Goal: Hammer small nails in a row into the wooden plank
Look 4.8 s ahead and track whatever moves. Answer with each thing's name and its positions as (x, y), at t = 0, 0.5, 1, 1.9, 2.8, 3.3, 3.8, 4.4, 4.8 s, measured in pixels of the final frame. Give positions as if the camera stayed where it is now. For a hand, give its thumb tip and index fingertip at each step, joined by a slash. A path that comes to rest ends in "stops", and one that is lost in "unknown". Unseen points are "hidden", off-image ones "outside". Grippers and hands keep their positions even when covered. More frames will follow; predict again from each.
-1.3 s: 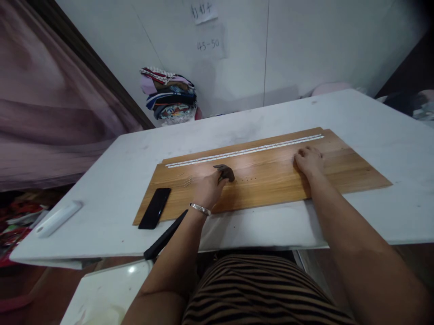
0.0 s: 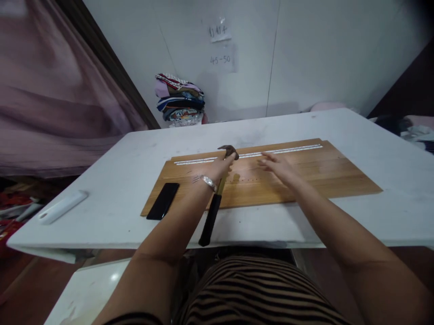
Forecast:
claw hammer with black and yellow handle: (229, 151) (244, 144) (245, 160) (245, 168) stops
left hand: (235, 153)/(235, 158) (238, 157)/(240, 159) (213, 170)/(214, 168) (215, 169)/(214, 169) (215, 169)/(214, 169) (214, 169)/(214, 171) stops
right hand: (261, 161)/(260, 154) (243, 156)/(246, 153) (246, 168)/(250, 170) (248, 176)/(249, 178) stops

